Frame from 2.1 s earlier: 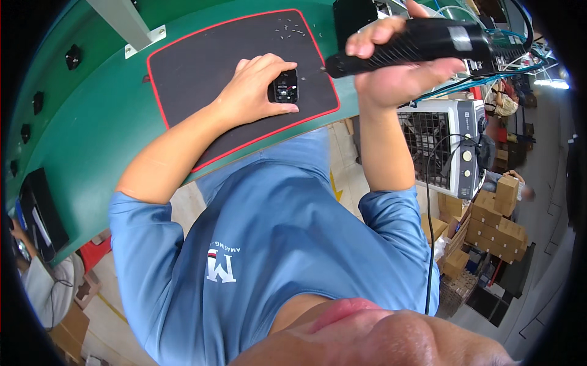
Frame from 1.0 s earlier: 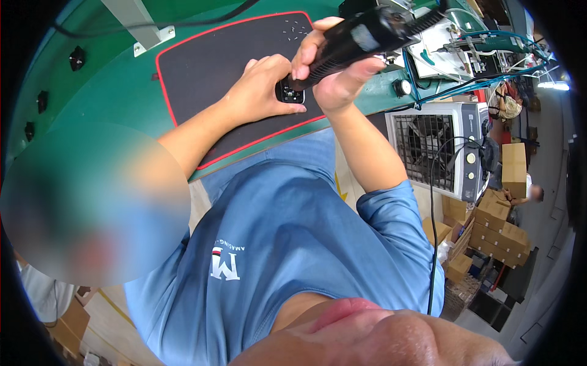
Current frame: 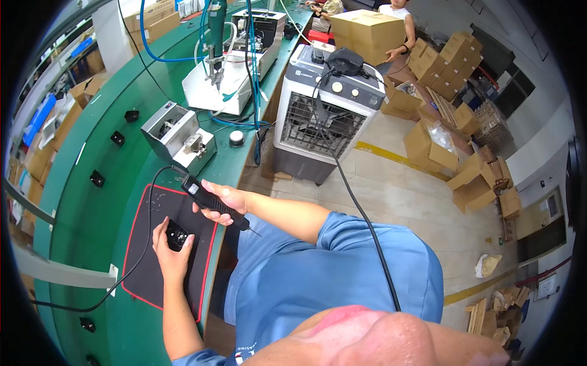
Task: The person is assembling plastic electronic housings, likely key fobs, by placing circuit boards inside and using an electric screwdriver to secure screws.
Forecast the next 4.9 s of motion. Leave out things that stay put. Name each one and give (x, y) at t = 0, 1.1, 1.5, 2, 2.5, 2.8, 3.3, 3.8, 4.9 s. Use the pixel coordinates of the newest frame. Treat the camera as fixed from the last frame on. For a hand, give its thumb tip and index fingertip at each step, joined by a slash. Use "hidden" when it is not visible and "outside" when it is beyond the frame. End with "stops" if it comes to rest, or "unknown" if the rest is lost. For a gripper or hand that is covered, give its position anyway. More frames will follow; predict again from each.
black electric screwdriver: (215, 203) (241, 158) (219, 198) (220, 193) (220, 192) (222, 191) (223, 188) (226, 186) (178, 199)
right hand: (205, 177)/(195, 212) (238, 130)/(218, 157) (205, 180)/(201, 209) (210, 172)/(201, 204) (212, 171)/(201, 204) (214, 169)/(203, 202) (219, 164)/(203, 194) (220, 161)/(204, 191) (159, 185)/(162, 207)

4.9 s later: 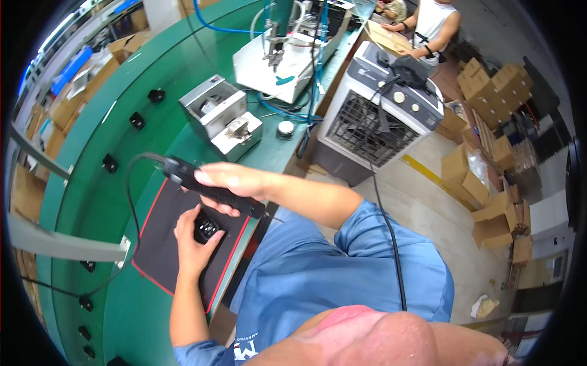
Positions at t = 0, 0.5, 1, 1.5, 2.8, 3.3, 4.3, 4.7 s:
black electric screwdriver: (215, 188) (247, 191) (248, 191) (249, 189) (250, 193) (246, 196) (249, 193) (301, 131)
black plastic housing: (205, 228) (203, 226) (204, 226) (206, 225) (117, 202) (96, 217) stops
black plastic housing: (109, 163) (109, 163) (109, 163) (109, 163) (109, 163) (101, 179) (179, 216) (188, 224)
left hand: (218, 236)/(197, 207) (218, 234)/(197, 205) (218, 236)/(198, 206) (222, 235)/(198, 205) (125, 200)/(110, 183) (104, 194)/(86, 171) (187, 216)/(173, 200) (205, 231)/(189, 208)
right hand: (196, 172)/(194, 192) (239, 175)/(223, 193) (240, 176)/(224, 191) (242, 175)/(224, 190) (249, 181)/(230, 192) (242, 190)/(225, 202) (240, 183)/(224, 194) (325, 111)/(281, 113)

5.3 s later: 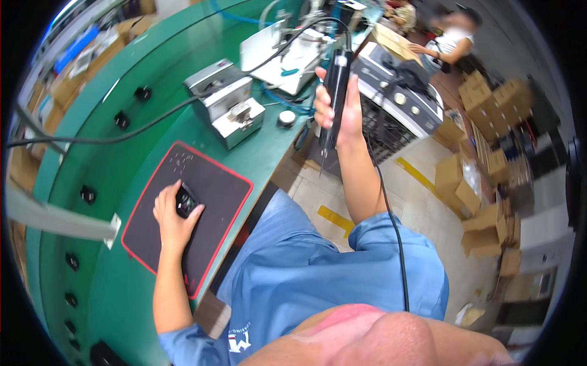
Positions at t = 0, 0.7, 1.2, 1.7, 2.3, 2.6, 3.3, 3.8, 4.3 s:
black electric screwdriver: (335, 99) (272, 56) (261, 60) (232, 117) (205, 146) (210, 144) (274, 50) (271, 49) (206, 137)
black plastic housing: (186, 201) (195, 203) (196, 202) (202, 205) stops
left hand: (200, 210)/(178, 182) (216, 215)/(191, 183) (218, 213)/(192, 182) (225, 213)/(200, 184) stops
right hand: (360, 77)/(318, 71) (293, 30)/(261, 31) (283, 29)/(244, 38) (262, 86)/(207, 91) (222, 126)/(182, 130) (250, 127)/(186, 137) (307, 29)/(261, 27) (292, 34)/(256, 41) (229, 112)/(180, 116)

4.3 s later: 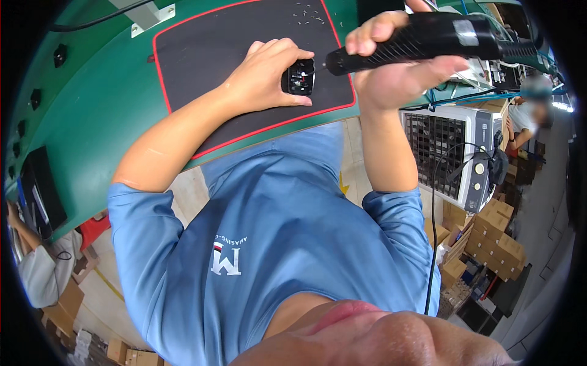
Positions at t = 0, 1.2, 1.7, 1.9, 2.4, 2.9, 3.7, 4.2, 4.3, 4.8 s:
black electric screwdriver: (413, 43) (371, 27) (376, 94) (368, 97) (359, 99) (363, 106) (481, 68) (476, 57) stops
black plastic housing: (299, 77) (299, 80) (240, 8) outside outside stops
black plastic housing: outside outside outside outside outside outside (298, 74) stops
left hand: (303, 101)/(312, 56) (304, 103)/(307, 64) (245, 24)/outside outside outside (274, 29)/outside (299, 101)/(308, 53) (300, 104)/(306, 53) stops
right hand: (467, 71)/outside (422, 57)/outside (411, 78)/(357, 72) (392, 79)/(349, 82) (380, 86)/(332, 99) (385, 92)/(333, 105) (513, 97)/(483, 42) (509, 89)/(480, 34) (510, 90)/(481, 36) (506, 74)/(476, 30)

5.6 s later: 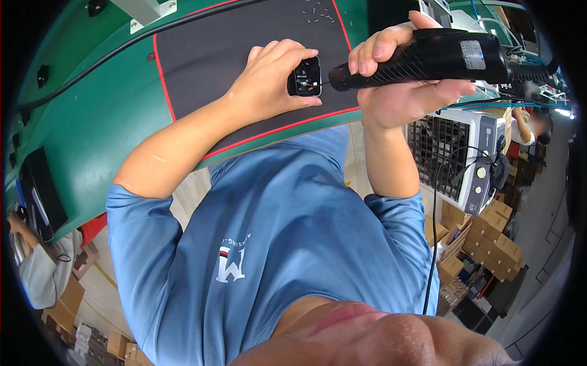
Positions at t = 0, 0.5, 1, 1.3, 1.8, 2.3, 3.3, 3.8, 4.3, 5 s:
black electric screwdriver: (420, 60) (413, 64) (498, 72) (486, 60) (478, 64) (417, 54) (463, 67) (383, 101) stops
black plastic housing: (305, 77) (307, 75) (310, 78) (312, 77) (309, 77) (308, 79) (309, 83) outside outside outside
black plastic housing: outside outside outside outside outside outside outside outside outside (283, 4)
left hand: (311, 102)/(316, 53) (310, 98)/(316, 52) (306, 104)/(316, 57) (304, 102)/(314, 55) (303, 103)/(313, 56) (312, 104)/(321, 59) (308, 104)/(319, 55) outside outside (291, 25)/outside
right hand: (478, 114)/(419, 12) (465, 117)/(408, 29) (534, 118)/(511, 50) (521, 79)/(500, 41) (514, 101)/(480, 38) (475, 115)/(414, 4) (509, 112)/(462, 15) (404, 84)/(370, 83) (399, 86)/(369, 90) (403, 90)/(370, 94)

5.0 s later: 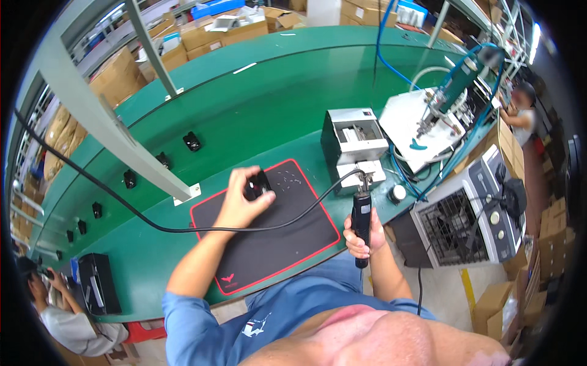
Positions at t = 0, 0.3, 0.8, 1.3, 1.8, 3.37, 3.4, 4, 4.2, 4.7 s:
black electric screwdriver: (361, 227) (369, 219) (424, 158) (413, 133) (405, 130) (391, 162) (402, 153) (410, 127) (406, 131) (417, 137)
black plastic housing: (257, 186) (289, 234) stops
left hand: (271, 197)/(258, 169) (299, 248)/(289, 213) (304, 253)/(298, 216) (302, 253)/(297, 215) (302, 249)/(294, 212) stops
right hand: (377, 206)/(346, 226) (389, 202)/(353, 213) (462, 151)/(416, 125) (440, 126)/(408, 104) (432, 122)/(394, 107) (438, 171)/(376, 128) (455, 162)/(397, 115) (437, 116)/(406, 103) (438, 123)/(396, 106) (448, 140)/(410, 110)

